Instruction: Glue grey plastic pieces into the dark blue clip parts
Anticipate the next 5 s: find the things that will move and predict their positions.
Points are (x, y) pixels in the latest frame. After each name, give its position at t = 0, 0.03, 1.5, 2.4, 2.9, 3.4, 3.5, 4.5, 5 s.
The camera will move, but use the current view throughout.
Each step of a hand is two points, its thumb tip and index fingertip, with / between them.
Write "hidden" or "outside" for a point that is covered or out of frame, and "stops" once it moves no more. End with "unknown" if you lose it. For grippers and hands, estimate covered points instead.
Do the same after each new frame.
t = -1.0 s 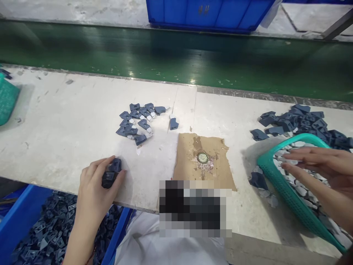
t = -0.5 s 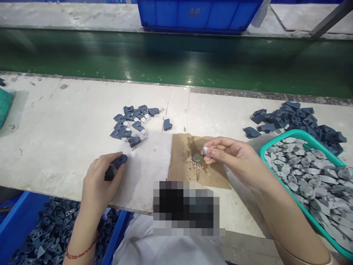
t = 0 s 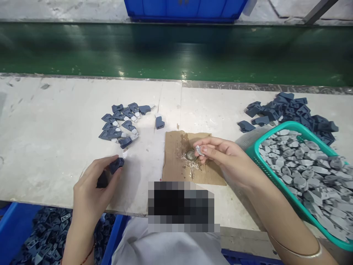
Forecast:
dark blue clip part: (116, 165) (117, 166) (172, 169) (176, 169) (175, 170) (174, 175) (174, 174) (173, 182) (153, 155)
small grey plastic piece: (199, 150) (200, 150) (195, 151) (186, 161) (182, 166) (183, 172) (182, 171) (183, 182) (159, 151)
left hand: (121, 168)/(120, 158) (121, 169)/(120, 159) (177, 172)/(182, 162) (180, 172)/(185, 165) (180, 172)/(185, 169) (179, 176)/(181, 182) (180, 176)/(181, 182) (171, 185)/(182, 180) (155, 161)/(158, 152)
right hand: (198, 146)/(194, 146) (198, 146)/(194, 146) (197, 151)/(194, 155) (184, 160)/(192, 163) (180, 164)/(186, 168) (183, 170)/(191, 181) (183, 170)/(191, 181) (186, 184)/(188, 190) (247, 144)/(243, 151)

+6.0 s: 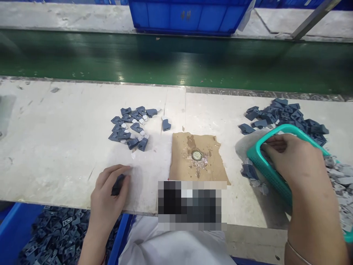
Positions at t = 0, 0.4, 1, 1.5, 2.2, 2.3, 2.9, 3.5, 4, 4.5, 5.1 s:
dark blue clip part: (119, 183) (117, 178) (133, 175) (155, 172) (186, 162) (185, 163) (184, 163) (187, 170) (183, 163) (182, 166) (173, 159)
small grey plastic piece: hidden (276, 138) (213, 138) (208, 149) (206, 148) (205, 149) (204, 147) (207, 147) (202, 150) stops
left hand: (127, 176)/(130, 170) (125, 179)/(123, 171) (138, 174)/(139, 166) (155, 174)/(158, 165) (186, 164)/(190, 159) (186, 165)/(188, 158) (184, 165)/(188, 159) (183, 162)/(185, 158) (181, 162)/(182, 155) (182, 163)/(185, 160) (178, 160)/(178, 156)
right hand: (265, 147)/(266, 146) (279, 141)/(279, 138) (213, 139)/(206, 137) (207, 147)/(200, 147) (206, 146)/(198, 147) (205, 146)/(199, 148) (206, 147)/(199, 145) (206, 144)/(204, 146) (205, 151)/(200, 152) (205, 152)/(202, 154) (205, 151)/(204, 154)

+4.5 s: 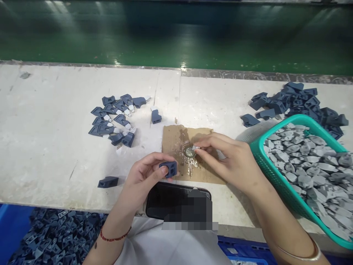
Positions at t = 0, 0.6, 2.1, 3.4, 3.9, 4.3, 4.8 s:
dark blue clip part: (168, 169) (157, 161) (173, 171) (171, 189) (172, 183) (138, 169) (89, 151)
small grey plastic piece: (195, 148) (196, 147) (182, 167) (185, 181) (181, 179) (149, 164) (99, 146)
left hand: (169, 165)/(174, 160) (164, 162)/(165, 156) (178, 172)/(178, 179) (180, 192)/(179, 193) (179, 186)/(174, 198) (145, 175)/(146, 165) (96, 160)/(95, 146)
right hand: (198, 149)/(194, 152) (199, 148)/(197, 152) (183, 167)/(184, 169) (186, 180)/(197, 187) (181, 181)/(191, 195) (222, 156)/(213, 162) (267, 144)/(261, 149)

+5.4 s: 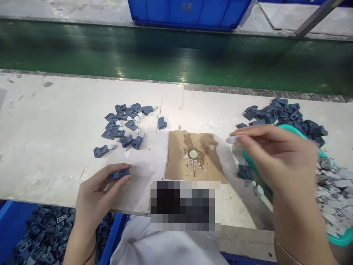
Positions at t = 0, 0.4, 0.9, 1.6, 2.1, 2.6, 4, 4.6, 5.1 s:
dark blue clip part: (119, 174) (163, 173) (179, 164) (177, 165) (178, 166) (179, 167) (178, 167) (193, 193) (194, 191)
small grey plastic piece: (232, 140) (198, 151) (201, 149) (197, 152) (201, 151) (188, 160) (186, 162) (194, 179) (196, 177)
left hand: (132, 174)/(128, 170) (169, 173)/(170, 166) (184, 166)/(185, 161) (184, 169)/(184, 165) (183, 169)/(186, 161) (184, 170)/(191, 163) (184, 168)/(189, 173) (188, 182)/(195, 196) (192, 180)/(200, 189)
right hand: (237, 138)/(236, 138) (201, 150)/(198, 153) (203, 146)/(200, 148) (202, 150)/(196, 153) (202, 147)/(201, 149) (189, 157)/(189, 159) (190, 163)/(186, 161) (191, 187)/(186, 171) (191, 183)/(188, 169)

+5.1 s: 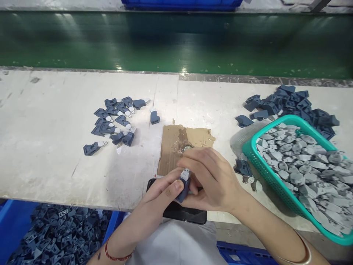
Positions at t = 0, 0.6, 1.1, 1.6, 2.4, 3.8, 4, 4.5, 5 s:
bunch of blue clips with grey tips: (116, 120) (116, 120) (116, 120) (116, 120) (108, 125) (36, 108) stops
left hand: (181, 178)/(190, 188) (183, 184)/(191, 198) (189, 185)/(189, 186) (186, 187)/(188, 190) (123, 150)/(93, 126) (87, 218)/(64, 219) (86, 220)/(68, 218) (90, 222)/(78, 211) (94, 220)/(79, 209)
right hand: (179, 182)/(175, 167) (182, 187)/(172, 168) (181, 182)/(170, 163) (175, 192)/(168, 167) (126, 145)/(112, 105) (90, 210)/(82, 202) (90, 209)/(86, 201) (90, 209)/(89, 200) (80, 214)/(82, 204)

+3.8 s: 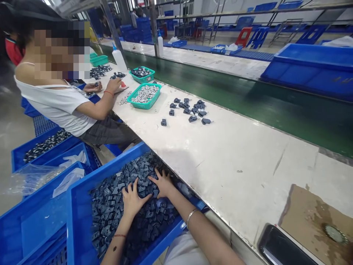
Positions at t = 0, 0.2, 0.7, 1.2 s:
left hand: (149, 193)/(137, 179) (147, 194)/(138, 180) (149, 198)/(145, 181) (153, 199)/(150, 181)
right hand: (154, 189)/(151, 177) (154, 188)/(153, 179) (155, 188)/(156, 181) (158, 187)/(159, 180)

